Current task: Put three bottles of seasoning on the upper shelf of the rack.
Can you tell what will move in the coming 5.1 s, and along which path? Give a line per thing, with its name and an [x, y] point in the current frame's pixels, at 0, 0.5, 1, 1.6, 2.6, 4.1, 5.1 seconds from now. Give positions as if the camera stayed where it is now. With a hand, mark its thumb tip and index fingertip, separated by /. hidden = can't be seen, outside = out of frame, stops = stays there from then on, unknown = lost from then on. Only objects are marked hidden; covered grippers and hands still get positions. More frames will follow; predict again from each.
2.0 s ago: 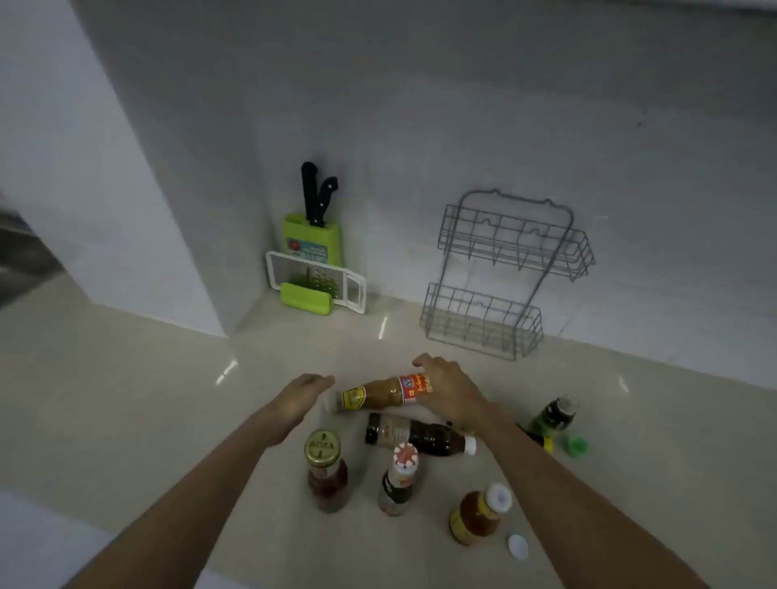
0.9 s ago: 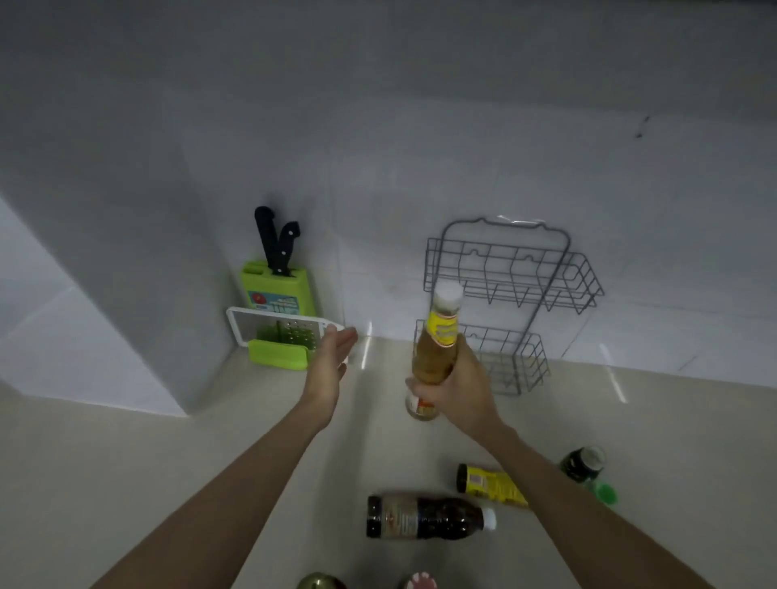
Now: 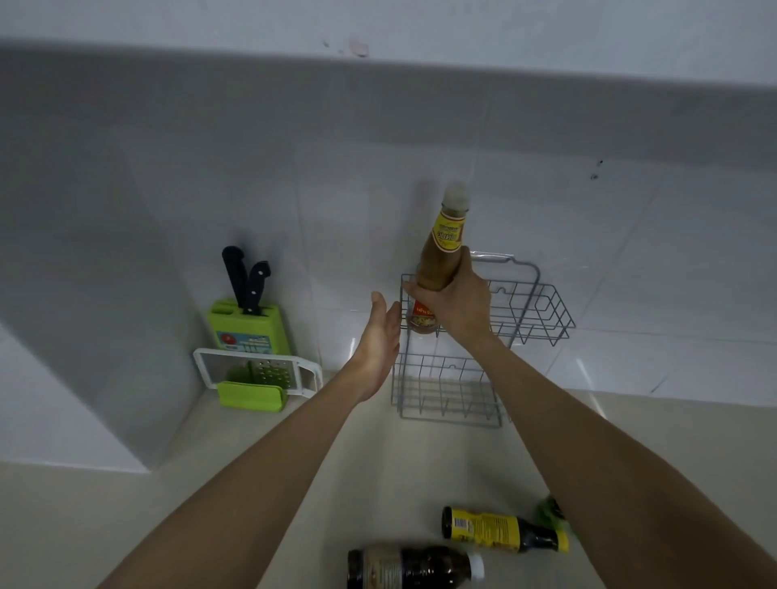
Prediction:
dark sauce bottle with white cap: [413, 567] [413, 567] [413, 567] [409, 572] [473, 377] [460, 282] [459, 280]
left hand: [379, 291]/[398, 306] [377, 296]/[400, 305] [366, 338]/[378, 337] [347, 443]/[358, 450] [353, 378]/[368, 379] [414, 284]/[406, 271] [418, 436]/[411, 417]
right hand: [402, 282]/[441, 260] [407, 269]/[428, 270] [447, 318]/[466, 297] outside/[425, 541] [470, 362]/[480, 334] [453, 324]/[462, 286] [502, 553]/[493, 502]

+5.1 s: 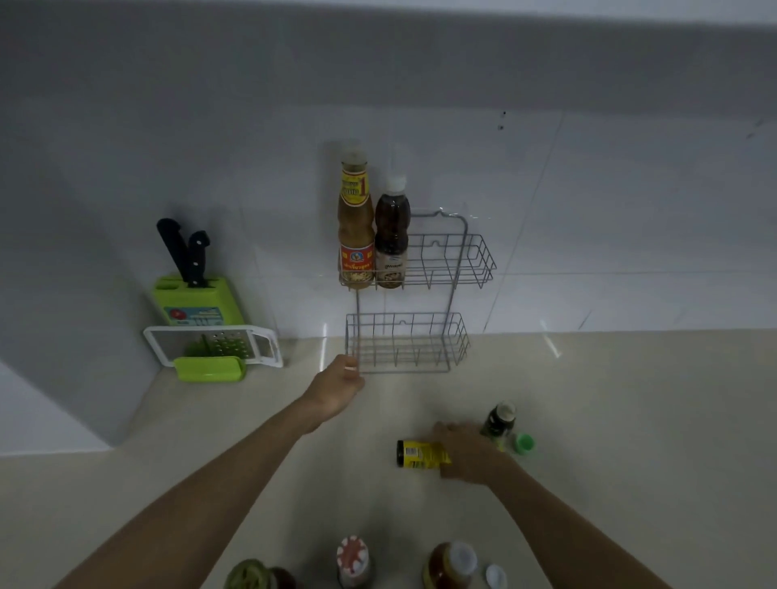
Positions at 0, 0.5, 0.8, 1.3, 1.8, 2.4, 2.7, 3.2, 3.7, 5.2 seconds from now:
Maggi bottle with yellow cap and label: [432, 454] [434, 446] [431, 379] [438, 230] [423, 233] stops
left hand: [363, 377]/[358, 364] [359, 383]/[355, 370] [353, 355]/[351, 344] [358, 264]/[331, 238] [368, 260]/[347, 238] [376, 266]/[350, 242] [378, 270]/[349, 241] [367, 266]/[345, 246] [364, 264]/[345, 248] [370, 263]/[343, 251]
right hand: [446, 470]/[439, 431] [445, 460]/[436, 416] [425, 394]/[439, 347] [438, 249]/[441, 218] [407, 224]/[420, 213] [415, 266]/[422, 248] [406, 269]/[426, 244] [396, 264]/[416, 240] [398, 270]/[403, 244] [389, 248]/[395, 232]

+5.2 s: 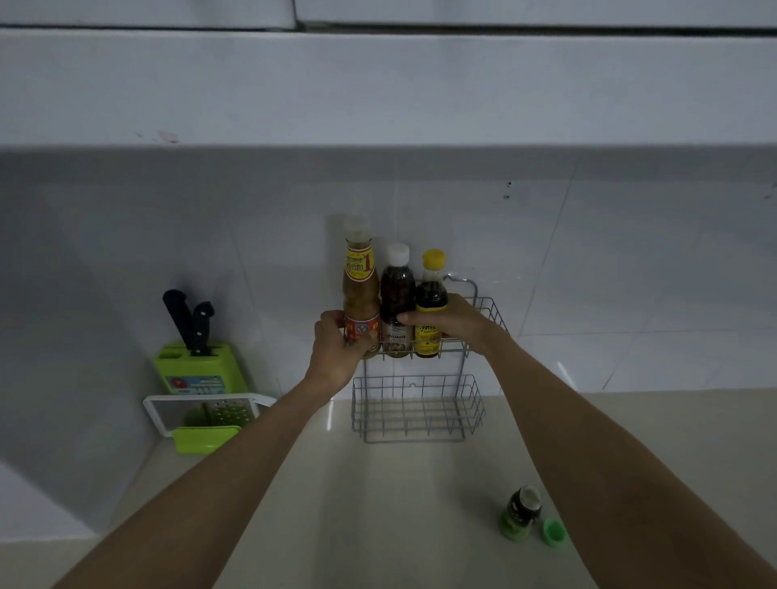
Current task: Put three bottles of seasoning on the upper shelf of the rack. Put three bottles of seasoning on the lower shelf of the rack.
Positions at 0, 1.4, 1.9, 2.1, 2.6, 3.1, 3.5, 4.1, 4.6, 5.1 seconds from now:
left hand: [377, 335]/[349, 320] [377, 351]/[351, 312] [371, 389]/[358, 345] [352, 432]/[358, 407] outside outside outside outside outside outside/[263, 588]
right hand: [397, 320]/[403, 299] [422, 347]/[438, 304] [438, 393]/[465, 337] [431, 431]/[446, 383] outside outside outside outside outside [224, 545]/[263, 578]

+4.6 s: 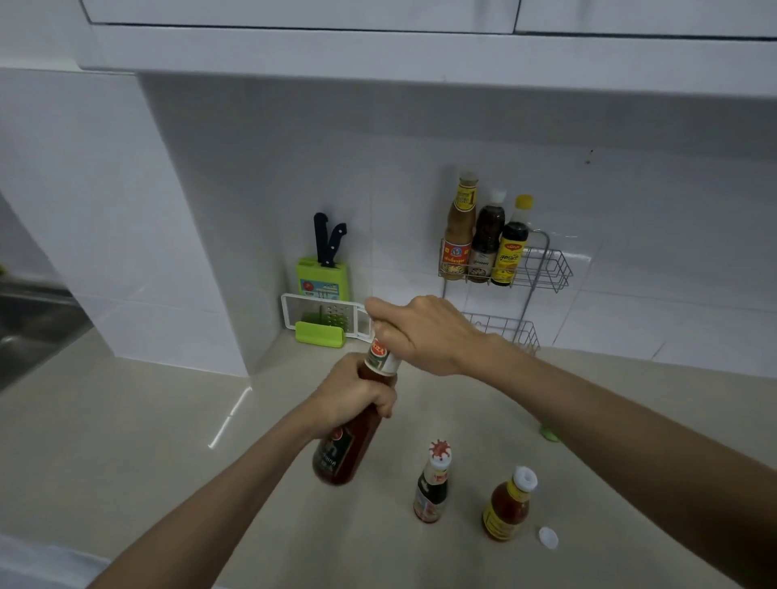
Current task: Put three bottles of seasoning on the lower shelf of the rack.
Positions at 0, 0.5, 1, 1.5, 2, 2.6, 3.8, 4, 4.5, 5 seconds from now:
red ketchup bottle with gold cap: [357, 415] [375, 400] [439, 340] [474, 291] [454, 286] [444, 291] [476, 298] stops
dark soy sauce bottle with red-and-white cap: [432, 485] [432, 485] [432, 485] hidden hidden hidden [435, 483] [433, 475] [432, 422] [433, 448]
left hand: [384, 413]/[386, 401] [403, 388]/[396, 369] [445, 399]/[437, 367] [432, 354]/[424, 324] [437, 348]/[429, 323] [433, 350]/[437, 322] [460, 501]/[453, 481] [455, 487]/[448, 476] [449, 431]/[455, 422] [449, 444]/[465, 437]
right hand: [376, 323]/[384, 324] [386, 326]/[406, 348] [427, 328]/[437, 323] [464, 310]/[482, 304] [441, 314]/[453, 306] [435, 308]/[451, 303] [431, 468]/[430, 437] [444, 442]/[430, 425] [456, 360]/[434, 341] [461, 358]/[444, 341]

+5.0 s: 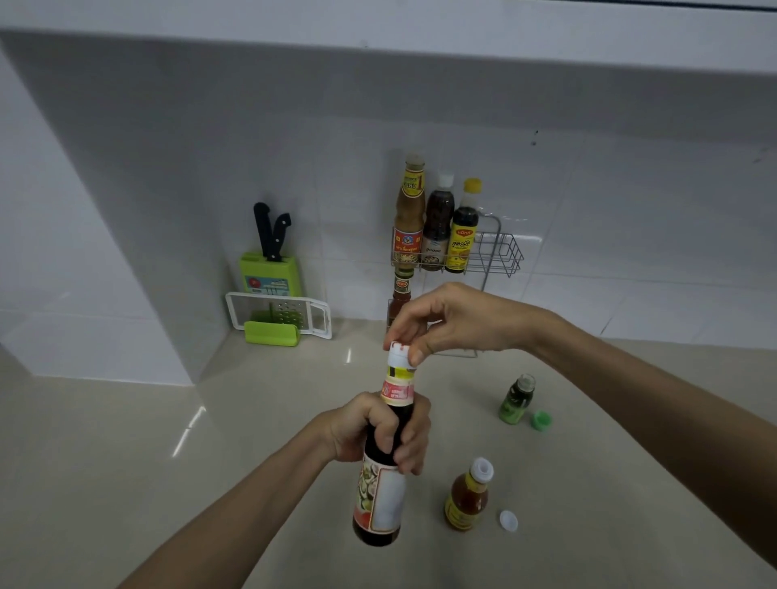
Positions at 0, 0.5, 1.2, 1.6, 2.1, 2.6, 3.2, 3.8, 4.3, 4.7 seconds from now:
dark soy sauce bottle with red-and-white cap: [386, 449] [381, 411] [386, 406] [367, 421] [381, 382] [377, 404] [378, 413] [386, 384] [407, 356] [441, 312]
left hand: [396, 449]/[412, 441] [392, 414]/[410, 409] [404, 412]/[410, 402] [385, 432]/[393, 423] [387, 392]/[382, 390] [404, 390]/[402, 397] [398, 422]/[395, 413] [414, 389]/[407, 361] [431, 399]/[417, 378] [393, 361]/[381, 322]
right hand: [406, 356]/[388, 339] [392, 316]/[401, 309] [395, 310]/[423, 321] [379, 353]/[410, 348] [400, 335]/[408, 361] [396, 330]/[390, 305] [378, 343]/[399, 329] [385, 319]/[403, 334] [395, 340]/[402, 330] [434, 305]/[447, 297]

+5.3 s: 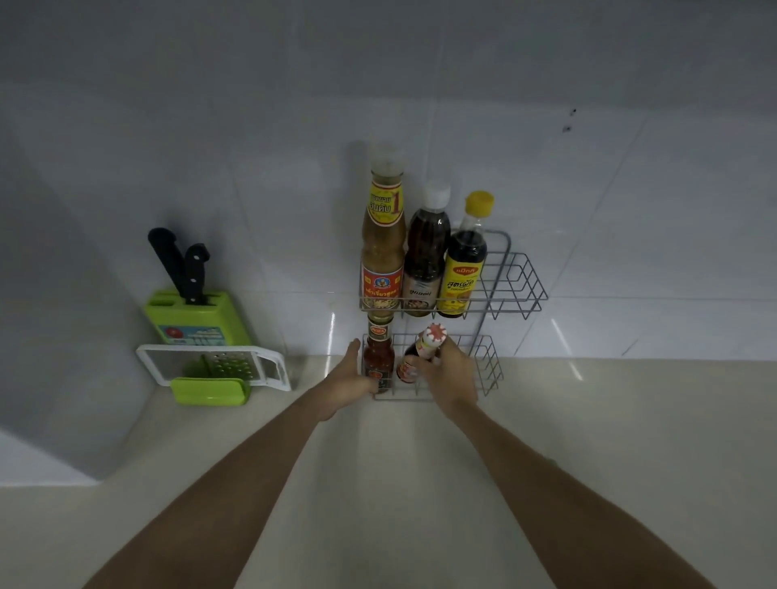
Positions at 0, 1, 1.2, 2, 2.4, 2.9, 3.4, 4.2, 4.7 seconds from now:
left hand: [380, 387]/[357, 338] [379, 389]/[369, 339] [381, 401]/[368, 350] outside outside outside outside outside outside
right hand: [406, 358]/[420, 350] [410, 376]/[419, 334] [424, 383]/[432, 340] outside outside outside outside [496, 551]/[491, 522] [476, 527]/[513, 571]

